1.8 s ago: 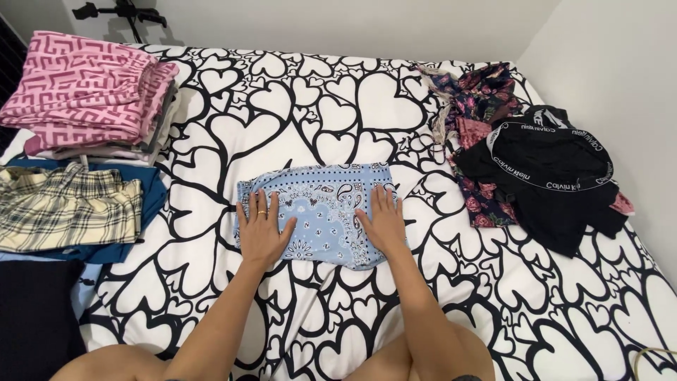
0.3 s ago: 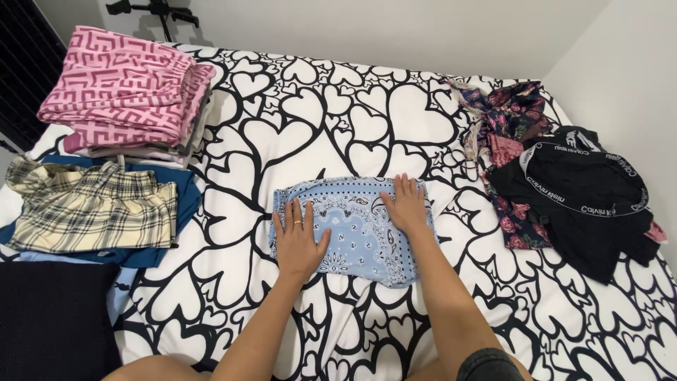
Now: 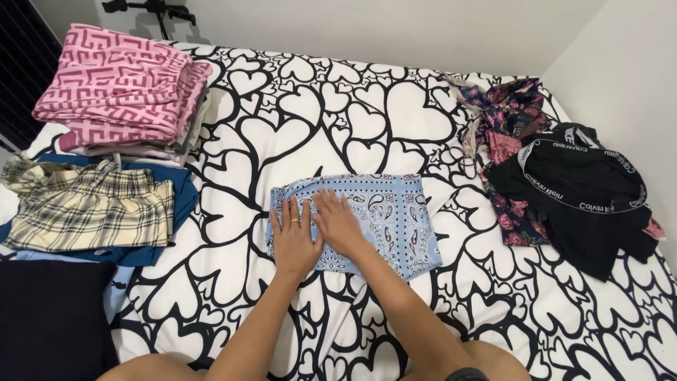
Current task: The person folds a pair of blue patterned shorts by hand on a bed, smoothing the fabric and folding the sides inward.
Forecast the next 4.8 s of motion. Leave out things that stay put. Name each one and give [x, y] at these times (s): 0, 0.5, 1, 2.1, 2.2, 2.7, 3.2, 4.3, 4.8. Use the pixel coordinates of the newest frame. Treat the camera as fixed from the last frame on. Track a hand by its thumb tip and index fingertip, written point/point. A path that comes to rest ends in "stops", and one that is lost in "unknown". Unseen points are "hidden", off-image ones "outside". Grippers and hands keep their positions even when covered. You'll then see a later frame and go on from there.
right hand: [316, 219]/[321, 193] [389, 202]/[410, 181] [369, 233]/[387, 205] [357, 235]/[376, 206] [344, 243]/[355, 211] [390, 221]/[417, 199] [378, 225]/[391, 201] [338, 248]/[341, 219] [360, 226]/[383, 197]

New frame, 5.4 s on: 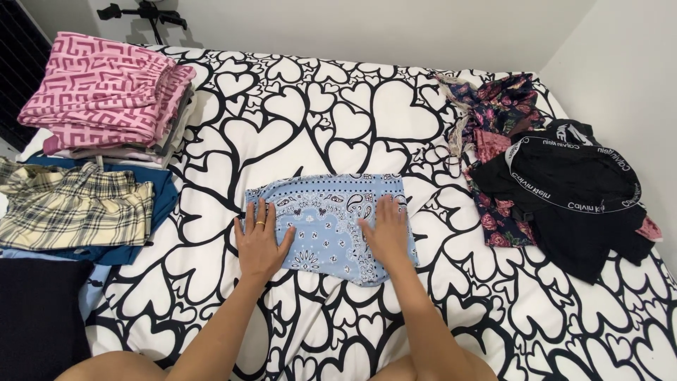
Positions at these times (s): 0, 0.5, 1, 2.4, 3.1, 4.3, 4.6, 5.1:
right hand: [360, 220]/[383, 198] [348, 227]/[361, 204] [303, 262]/[307, 225] [321, 243]/[327, 213] [325, 238]/[333, 209] [324, 239]/[331, 211] [368, 218]/[387, 196] [359, 225]/[376, 200]

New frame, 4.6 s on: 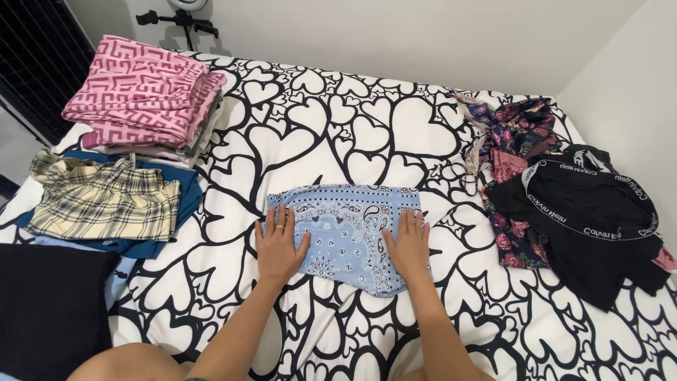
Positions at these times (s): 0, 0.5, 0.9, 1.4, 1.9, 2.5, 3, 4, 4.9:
left hand: [307, 234]/[290, 211] [306, 234]/[289, 211] [306, 235]/[288, 211] [306, 234]/[289, 211] [307, 234]/[290, 210] [307, 235]/[291, 211] [352, 227]/[347, 199] [315, 248]/[301, 226] [313, 247]/[300, 225]
right hand: [383, 231]/[403, 211] [374, 237]/[391, 214] [326, 259]/[334, 229] [376, 233]/[400, 213] [371, 238]/[390, 216] [356, 260]/[374, 232] [357, 246]/[368, 221] [356, 245]/[371, 219] [330, 259]/[338, 230]

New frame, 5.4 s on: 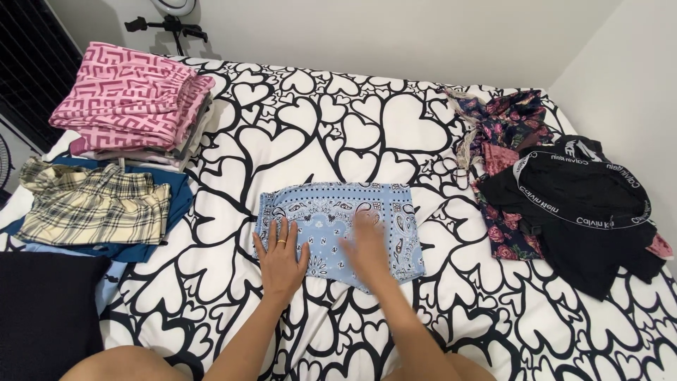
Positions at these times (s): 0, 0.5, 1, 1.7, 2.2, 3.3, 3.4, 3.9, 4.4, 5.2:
right hand: [340, 241]/[356, 213] [371, 232]/[393, 212] [352, 240]/[364, 217] [358, 237]/[368, 218] [323, 252]/[337, 221] [359, 234]/[378, 212] [339, 243]/[356, 216] [360, 236]/[375, 214] [332, 254]/[337, 229] [355, 239]/[370, 214]

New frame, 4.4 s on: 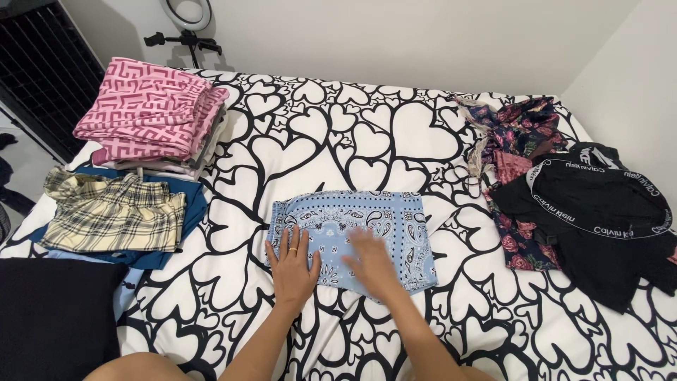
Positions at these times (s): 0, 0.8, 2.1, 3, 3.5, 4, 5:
right hand: [342, 262]/[347, 237] [366, 247]/[381, 222] [361, 249]/[371, 226] [379, 242]/[390, 222] [346, 257]/[355, 229] [354, 247]/[375, 219] [374, 243]/[390, 221]

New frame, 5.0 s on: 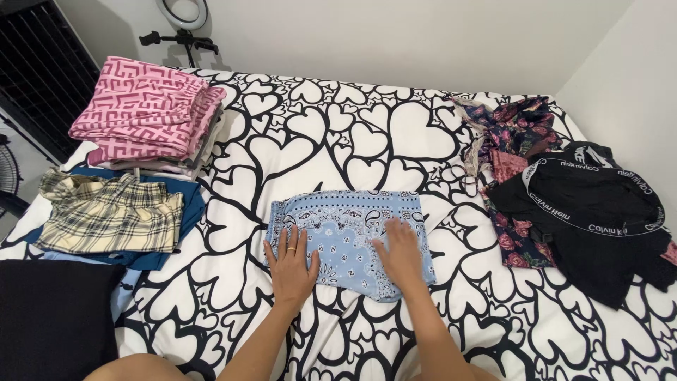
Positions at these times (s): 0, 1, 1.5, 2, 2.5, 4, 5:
right hand: [372, 242]/[388, 221] [353, 246]/[367, 221] [379, 239]/[393, 219] [350, 251]/[356, 227] [370, 242]/[380, 223] [365, 241]/[384, 218] [328, 269]/[332, 241]

